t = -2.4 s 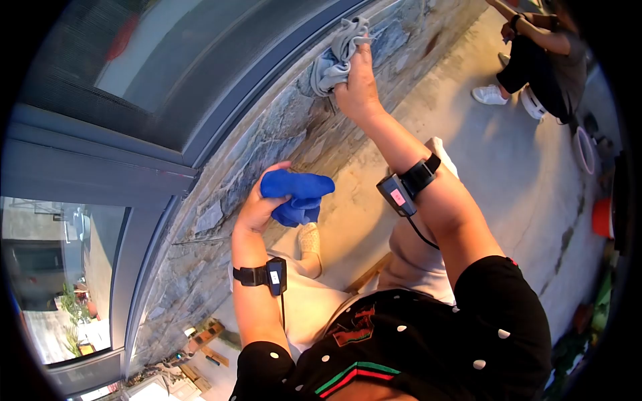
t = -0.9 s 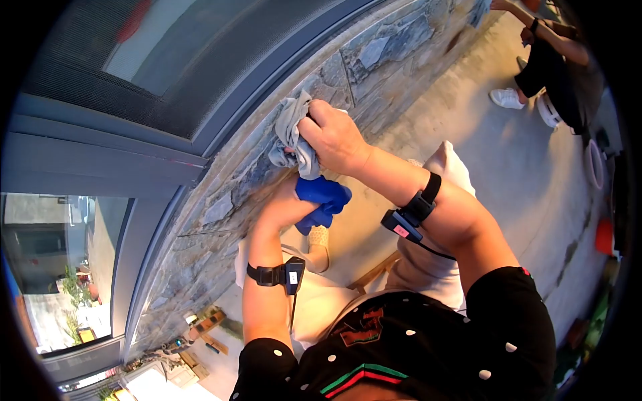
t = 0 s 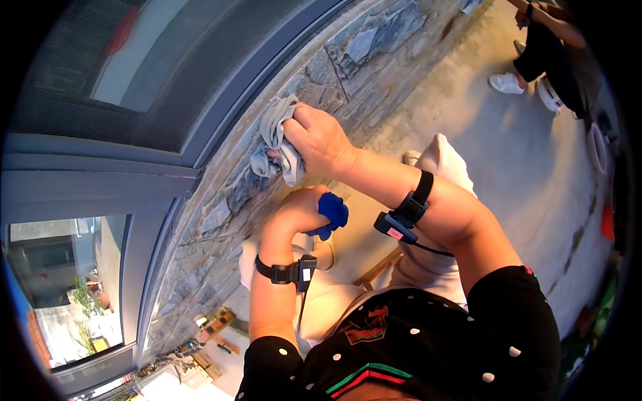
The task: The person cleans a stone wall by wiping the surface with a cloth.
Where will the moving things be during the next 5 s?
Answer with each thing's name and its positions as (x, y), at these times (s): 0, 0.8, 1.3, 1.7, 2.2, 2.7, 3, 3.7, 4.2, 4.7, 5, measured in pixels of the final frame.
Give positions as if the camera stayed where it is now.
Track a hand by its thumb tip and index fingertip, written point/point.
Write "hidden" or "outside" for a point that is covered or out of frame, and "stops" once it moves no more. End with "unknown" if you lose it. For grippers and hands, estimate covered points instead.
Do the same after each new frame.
grey cloth: (277, 138) (289, 112) (314, 110) (401, 33) (325, 87) (366, 32) (372, 73) (380, 32) (348, 113) (332, 137) (326, 138)
blue cloth: (330, 214) (326, 217) (335, 210) (331, 212) (332, 212) (333, 210) (329, 213) (332, 213) (343, 204) (327, 199) (329, 197)
left hand: (334, 224)/(330, 213) (327, 223)/(322, 210) (339, 215)/(335, 207) (329, 216)/(327, 203) (331, 217)/(327, 201) (333, 213)/(330, 204) (327, 216)/(323, 206) (336, 217)/(330, 209) (341, 208)/(339, 173) (312, 198)/(320, 154) (314, 195)/(315, 146)
right hand: (281, 146)/(286, 129) (284, 120)/(295, 100) (329, 113)/(326, 108) (398, 27)/(409, 24) (318, 104)/(319, 82) (337, 43)/(339, 25) (368, 68)/(365, 68) (373, 24)/(379, 26) (352, 92)/(339, 94) (334, 127)/(323, 119) (325, 139)/(319, 125)

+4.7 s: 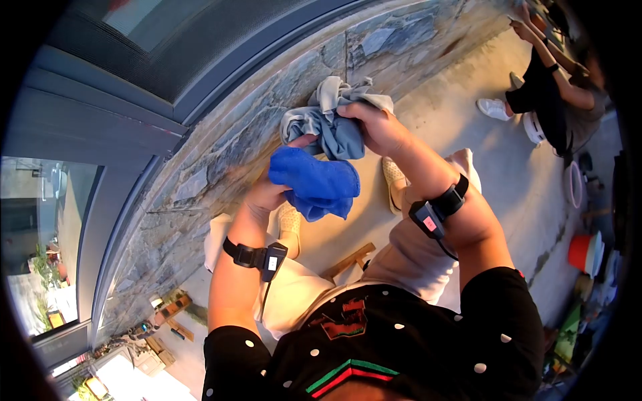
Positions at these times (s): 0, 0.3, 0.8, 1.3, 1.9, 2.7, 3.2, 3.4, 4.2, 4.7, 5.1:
grey cloth: (331, 120) (325, 120) (329, 122) (350, 102) (336, 152) (305, 190) (319, 178) (335, 154) (334, 146) (336, 157) (362, 110)
blue cloth: (315, 182) (317, 180) (289, 178) (317, 171) (312, 185) (245, 214) (279, 214) (285, 175) (341, 210) (344, 197) (338, 182)
left hand: (302, 177)/(313, 136) (306, 175)/(309, 128) (270, 165)/(281, 132) (303, 169)/(317, 129) (305, 182)/(309, 160) (250, 182)/(267, 177) (256, 189)/(302, 163) (267, 174)/(292, 136) (356, 207)/(356, 196) (353, 196)/(358, 162) (326, 206)/(338, 166)
right hand: (336, 111)/(324, 102) (323, 121)/(319, 107) (362, 86)/(347, 89) (385, 62)/(351, 62) (323, 141)/(311, 142) (332, 203)/(329, 196) (335, 179)/(333, 174) (340, 146)/(338, 147) (381, 111)/(352, 111) (346, 113)/(330, 127) (372, 76)/(369, 82)

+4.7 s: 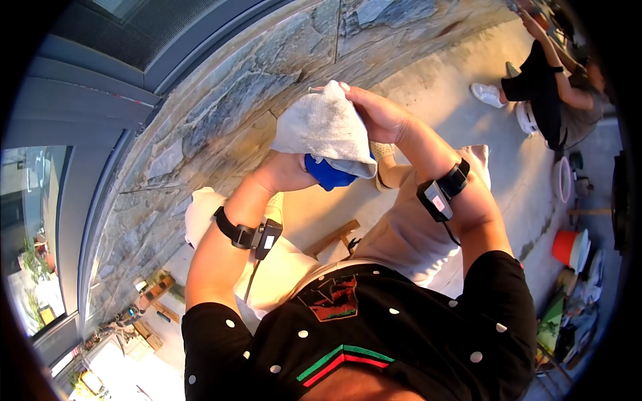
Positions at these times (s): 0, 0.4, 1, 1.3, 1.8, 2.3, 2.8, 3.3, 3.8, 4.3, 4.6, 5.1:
grey cloth: (323, 128) (354, 80) (318, 111) (334, 124) (398, 7) (237, 107) (375, 28) (258, 120) (364, 51) (290, 113) (375, 49) (277, 123)
blue cloth: (331, 171) (324, 155) (319, 166) (320, 180) (313, 171) (299, 186) (298, 185) (300, 182) (296, 182) stops
left hand: (340, 171)/(348, 135) (311, 181)/(325, 138) (325, 166)/(311, 107) (319, 184)/(320, 108) (318, 177)/(325, 146) (314, 198)/(309, 188) (306, 193)/(299, 175) (301, 188)/(298, 174) (303, 190)/(298, 172) (298, 189)/(292, 175) (300, 191)/(294, 171) (296, 188)/(290, 174)
right hand: (336, 82)/(318, 96) (367, 45)/(363, 51) (317, 104)/(313, 93) (320, 85)/(291, 100) outside (260, 117)/(225, 102) (375, 17)/(391, 20) (278, 122)/(258, 111) (360, 41)/(370, 45) (285, 96)/(282, 94) (385, 34)/(385, 38) (274, 109)/(273, 107)

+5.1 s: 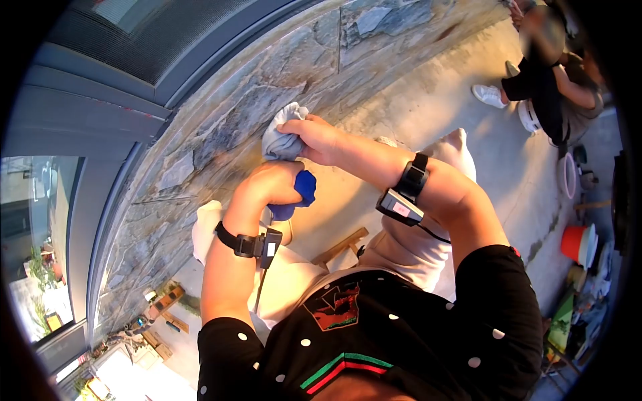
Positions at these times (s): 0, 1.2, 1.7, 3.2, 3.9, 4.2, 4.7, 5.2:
grey cloth: (283, 134) (203, 154) (351, 27) (221, 169) (353, 56) (273, 91) (355, 29) (259, 78)
right hand: (280, 121)/(279, 119) (220, 171)/(189, 166) (341, 40)/(368, 11) (242, 163)/(225, 155) (335, 64)/(361, 52) (282, 106)/(284, 74) (347, 41)/(359, 12) (277, 86)/(278, 51)

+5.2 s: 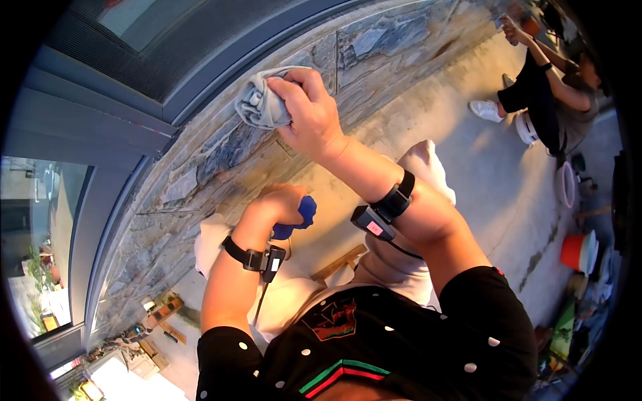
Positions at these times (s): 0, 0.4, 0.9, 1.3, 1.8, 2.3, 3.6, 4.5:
grey cloth: (262, 99) (291, 116) (358, 52) (342, 94) (385, 21) (378, 66) (395, 65) (417, 51)
blue cloth: (302, 214) (304, 209) (300, 211) (305, 208) (312, 208) (315, 208) (320, 208) (328, 208)
left hand: (301, 220)/(298, 205) (307, 218)/(299, 203) (302, 219)/(297, 201) (307, 216)/(301, 199) (312, 217)/(309, 198) (318, 217)/(312, 199) (324, 216)/(316, 199) (328, 214)/(324, 198)
right hand: (279, 107)/(280, 75) (309, 115)/(297, 103) (353, 68)/(370, 45) (341, 108)/(352, 89) (377, 26)/(402, 7) (374, 59)/(383, 63) (393, 61)/(397, 66) (413, 53)/(418, 52)

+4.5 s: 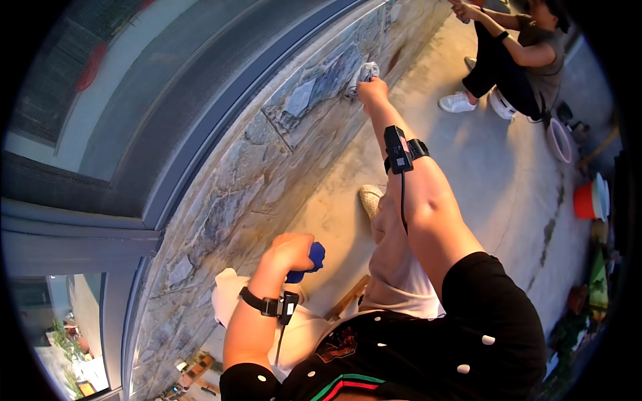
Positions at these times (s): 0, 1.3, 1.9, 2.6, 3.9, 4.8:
grey cloth: (363, 77) (348, 74) (277, 118) (260, 114) (267, 100) (249, 117)
blue cloth: (313, 259) (314, 257) (315, 257) (311, 267) (304, 269) (295, 276)
left hand: (314, 265)/(307, 250) (318, 264)/(308, 248) (318, 267)/(309, 250) (314, 275)/(305, 259) (305, 276)/(298, 262) (295, 285)/(289, 272)
right hand: (360, 81)/(366, 77) (345, 79)/(361, 64) (298, 138)/(281, 113) (282, 138)/(258, 113) (284, 113)/(272, 83) (260, 129)/(253, 94)

